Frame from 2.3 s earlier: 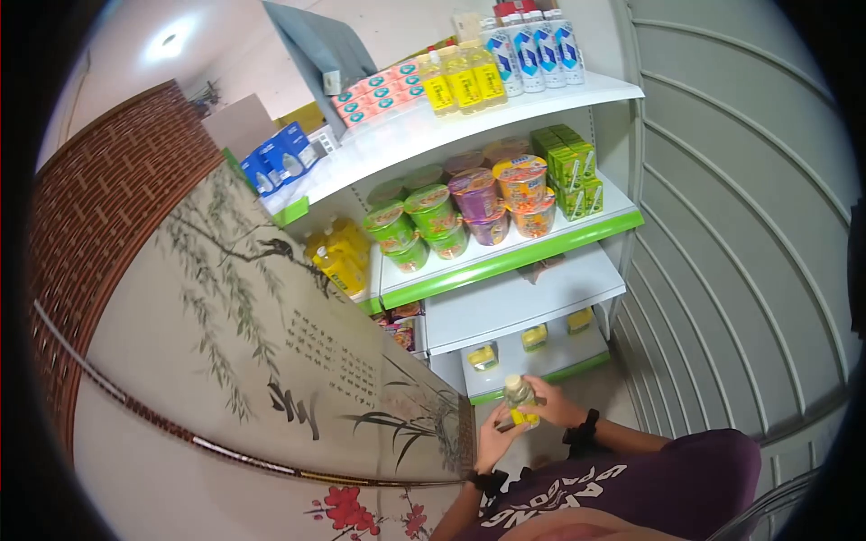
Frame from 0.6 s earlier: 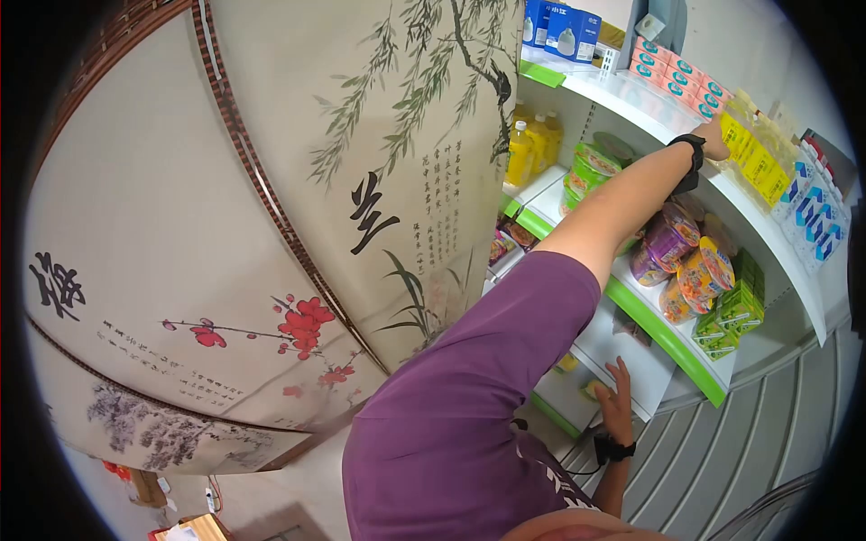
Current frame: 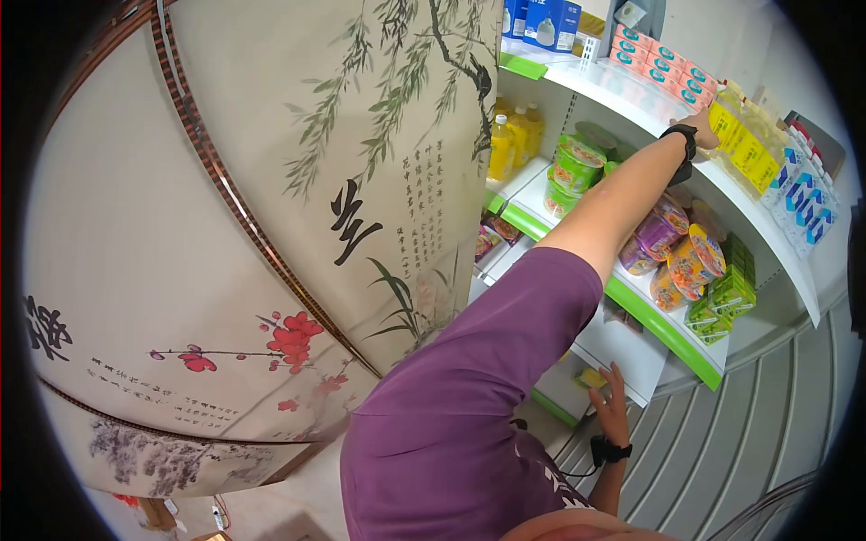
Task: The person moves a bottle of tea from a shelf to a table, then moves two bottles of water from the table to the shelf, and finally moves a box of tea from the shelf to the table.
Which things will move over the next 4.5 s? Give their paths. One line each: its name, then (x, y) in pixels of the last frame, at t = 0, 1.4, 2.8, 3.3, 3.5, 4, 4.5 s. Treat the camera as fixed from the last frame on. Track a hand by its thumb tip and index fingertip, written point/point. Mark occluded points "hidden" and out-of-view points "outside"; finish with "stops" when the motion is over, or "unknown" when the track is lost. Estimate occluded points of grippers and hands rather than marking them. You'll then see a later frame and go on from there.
left hand: (718, 142)/(706, 108) (645, 299)/(647, 288) (369, 511)/(368, 504) outside outside outside outside
right hand: (591, 393)/(602, 371) (586, 399)/(592, 386) (368, 505)/(374, 502) outside outside outside outside

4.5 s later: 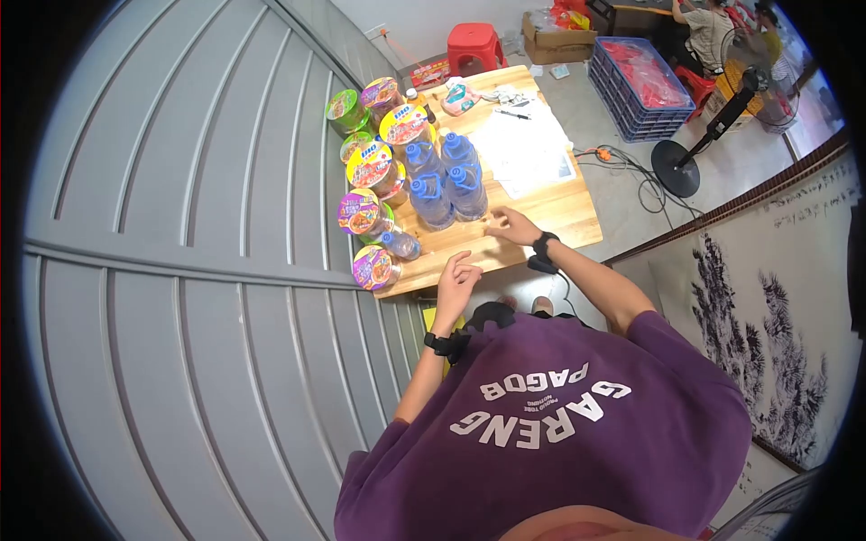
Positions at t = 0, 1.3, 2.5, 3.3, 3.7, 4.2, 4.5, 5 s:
large water bottle with blue cap: (465, 192) (563, 366) outside outside hidden hidden hidden hidden
left hand: (479, 271)/(471, 254) (531, 374)/(562, 340) outside unknown
right hand: (486, 232)/(490, 212) (554, 394)/(589, 373) outside unknown

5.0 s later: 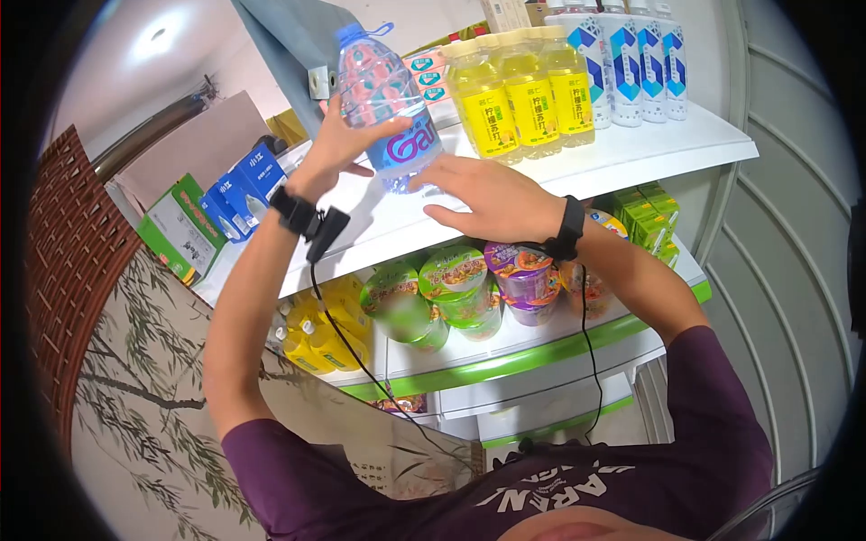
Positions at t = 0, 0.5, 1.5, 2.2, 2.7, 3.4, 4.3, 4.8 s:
large water bottle with blue cap: (387, 114) (400, 99) (409, 108) stops
left hand: (408, 127)/(362, 96) (421, 100)/(403, 86) (463, 399)/(458, 383) (488, 501)/(488, 495) outside unknown
right hand: (433, 213)/(417, 186) (434, 213)/(430, 205) (472, 339)/(470, 328) (482, 505)/(478, 498) outside unknown

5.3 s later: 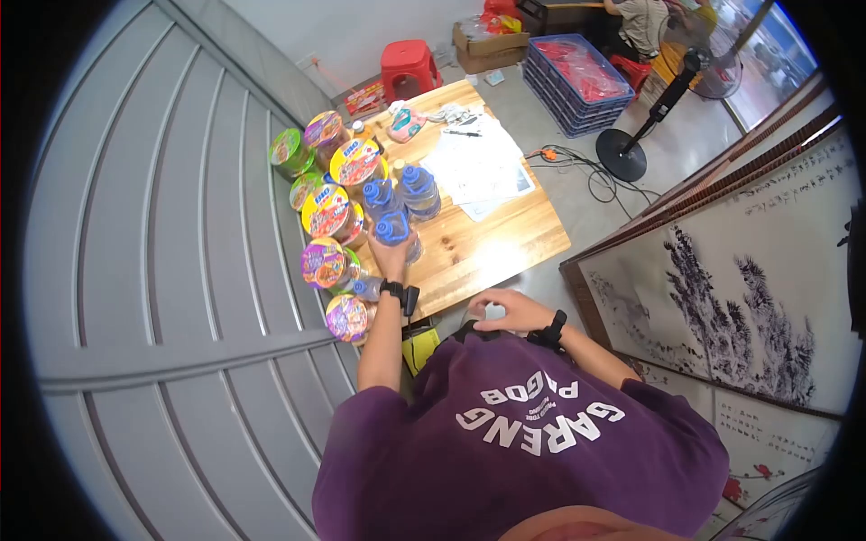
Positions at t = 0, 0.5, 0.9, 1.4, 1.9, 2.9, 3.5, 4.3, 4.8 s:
large water bottle with blue cap: (396, 238) (442, 272) (564, 346) (627, 459) (606, 510) outside outside hidden hidden
left hand: (414, 231)/(376, 222) (465, 286)/(447, 256) (582, 394)/(606, 338) (620, 506)/(661, 482) outside/(629, 535) outside outside unknown
right hand: (480, 327)/(473, 308) (484, 325)/(492, 289) (561, 397)/(606, 353) (612, 504)/(655, 497) (595, 538)/(620, 540) outside unknown

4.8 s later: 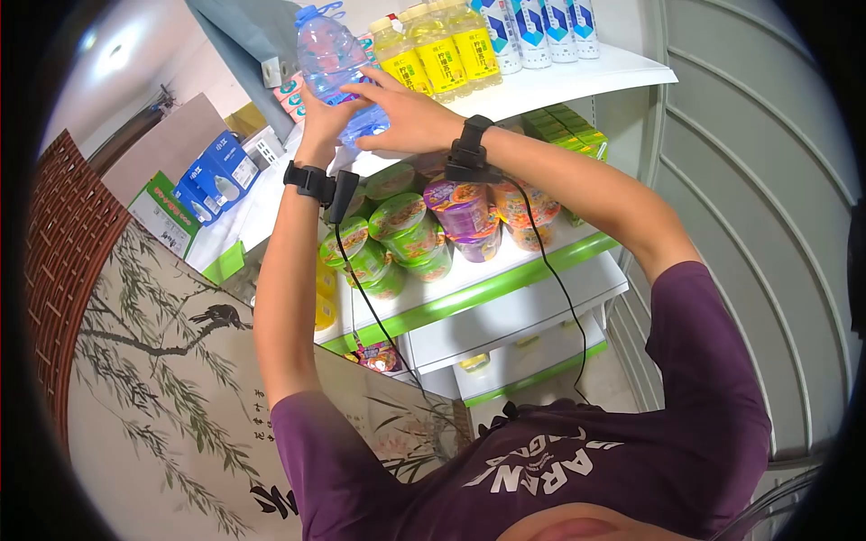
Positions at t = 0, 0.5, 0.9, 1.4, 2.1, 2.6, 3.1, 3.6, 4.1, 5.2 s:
left hand: (371, 96)/(339, 72) (380, 128)/(320, 94) (504, 402)/(503, 395) (489, 422)/(489, 411) (523, 449)/(513, 444) (554, 504)/(544, 506) outside outside unknown
right hand: (359, 145)/(341, 92) (390, 238)/(364, 202) (510, 371)/(510, 365) (450, 418)/(447, 408) (498, 470)/(495, 470) (558, 539)/outside outside unknown

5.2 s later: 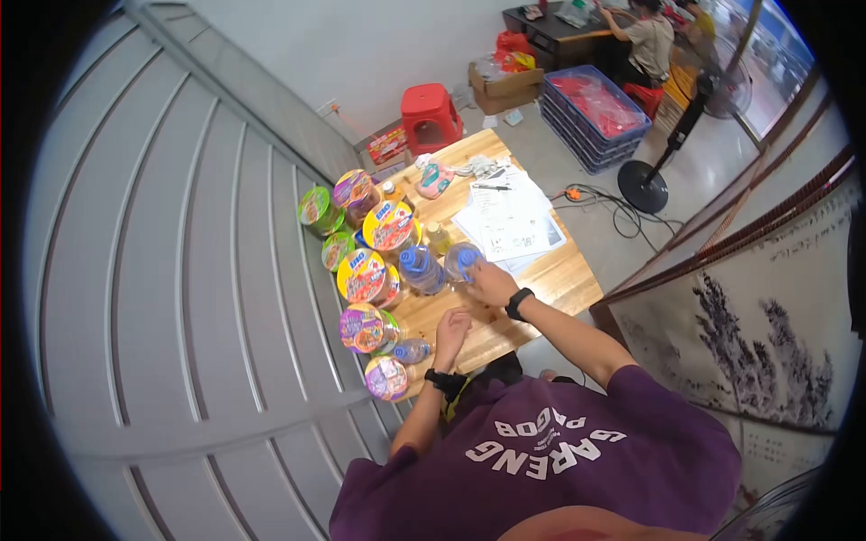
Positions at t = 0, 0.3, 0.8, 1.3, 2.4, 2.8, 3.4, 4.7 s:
large water bottle with blue cap: (464, 264) (482, 293) (570, 378) (638, 467) outside outside hidden hidden
left hand: (470, 321)/(465, 309) (496, 324)/(469, 293) (574, 409)/(595, 379) (633, 505)/(664, 488) outside unknown
right hand: (469, 288)/(469, 275) (493, 319)/(499, 321) (586, 423)/(589, 418) (614, 514)/(657, 499) outside unknown

